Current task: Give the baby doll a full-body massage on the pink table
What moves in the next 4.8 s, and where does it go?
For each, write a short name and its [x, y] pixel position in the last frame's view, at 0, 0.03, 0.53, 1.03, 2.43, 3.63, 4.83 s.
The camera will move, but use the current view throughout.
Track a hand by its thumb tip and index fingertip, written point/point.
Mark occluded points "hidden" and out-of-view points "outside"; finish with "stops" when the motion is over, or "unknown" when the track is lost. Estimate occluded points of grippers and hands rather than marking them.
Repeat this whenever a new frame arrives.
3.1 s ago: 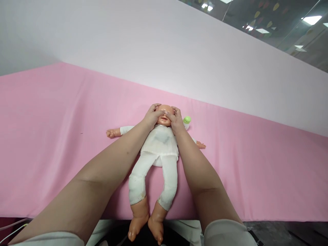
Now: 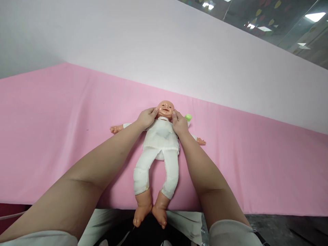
right hand: [173, 112]/[172, 110] [172, 112]/[172, 110] [168, 115]/[171, 111] [172, 112]/[172, 110] [169, 115]/[171, 112] [173, 113]/[172, 111] [178, 121]/[176, 116]

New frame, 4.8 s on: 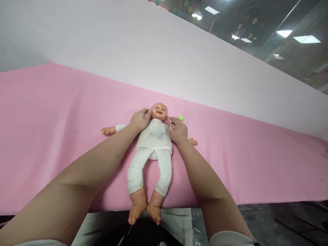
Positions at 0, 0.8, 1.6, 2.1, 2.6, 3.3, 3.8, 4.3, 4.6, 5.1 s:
left hand: [151, 110]/[151, 115] [177, 109]/[177, 117] [158, 102]/[170, 110] [146, 95]/[163, 101] unknown
right hand: [171, 123]/[169, 117] [177, 125]/[178, 114] [154, 128]/[157, 111] [135, 145]/[145, 115] [145, 134]/[154, 113] [144, 136]/[155, 111] [136, 144]/[144, 116] [145, 134]/[154, 114] [138, 141]/[145, 122] [147, 140]/[145, 132]

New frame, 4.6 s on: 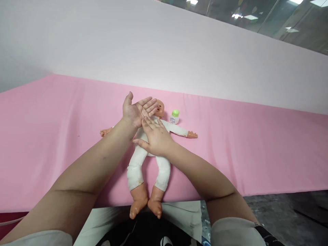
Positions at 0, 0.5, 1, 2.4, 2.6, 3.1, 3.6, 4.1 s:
left hand: [130, 91]/[150, 97] [151, 110]/[149, 115] [147, 119]/[148, 122] [148, 126]/[152, 125] [157, 146]/[165, 145] [157, 141]/[164, 129] [143, 122]/[146, 124] [146, 125]/[149, 124]
right hand: [133, 139]/[140, 119] [143, 137]/[142, 130] [143, 158]/[139, 146] [169, 129]/[164, 122] [170, 129]/[167, 125] [169, 130]/[167, 128] [165, 132]/[163, 126] [147, 157]/[143, 139]

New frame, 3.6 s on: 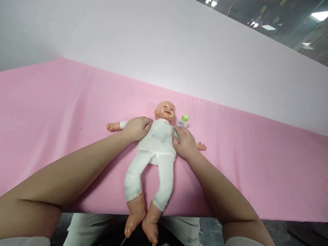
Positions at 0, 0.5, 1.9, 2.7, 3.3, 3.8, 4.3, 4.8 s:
left hand: [151, 123]/[153, 125] [154, 126]/[156, 125] [153, 125]/[155, 123] [151, 128]/[158, 124] [158, 142]/[166, 142] [168, 157]/[178, 146] [153, 126]/[158, 123] [153, 128]/[160, 124]
right hand: [173, 137]/[171, 130] [153, 163]/[150, 142] [177, 134]/[173, 128] [156, 157]/[152, 140] [180, 136]/[174, 128] [179, 135]/[173, 130] [176, 136]/[171, 127] [148, 170]/[144, 151]

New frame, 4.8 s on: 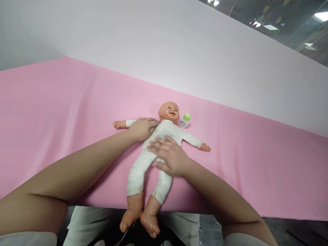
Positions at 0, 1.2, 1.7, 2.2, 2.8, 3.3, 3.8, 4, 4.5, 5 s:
left hand: [156, 126]/[162, 123] [131, 122]/[126, 117] [128, 114]/[125, 108] [126, 114]/[127, 112] [125, 114]/[127, 110] [126, 113]/[127, 112] [127, 115]/[127, 109] [128, 116]/[128, 112] [126, 112]/[128, 113] [129, 118]/[128, 112]
right hand: [152, 166]/[147, 148] [197, 142]/[199, 140] [204, 134]/[204, 130] [204, 134]/[204, 131] [201, 133]/[201, 131] [201, 132]/[201, 136] [201, 135]/[199, 130] [199, 136]/[201, 134] [201, 131]/[200, 133] [199, 134]/[200, 132]

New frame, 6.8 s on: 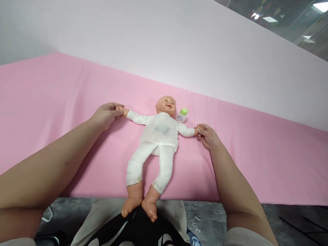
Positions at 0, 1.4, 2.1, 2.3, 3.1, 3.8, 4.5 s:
left hand: [125, 112]/[124, 108] [124, 109]/[126, 108] [135, 112]/[130, 113] [137, 111]/[131, 112] [139, 116]/[138, 115] unknown
right hand: [196, 130]/[199, 126] [197, 125]/[197, 127] [193, 128]/[193, 128] [194, 125]/[197, 124] [190, 125]/[196, 118] [184, 131]/[189, 121] [186, 128]/[192, 119]

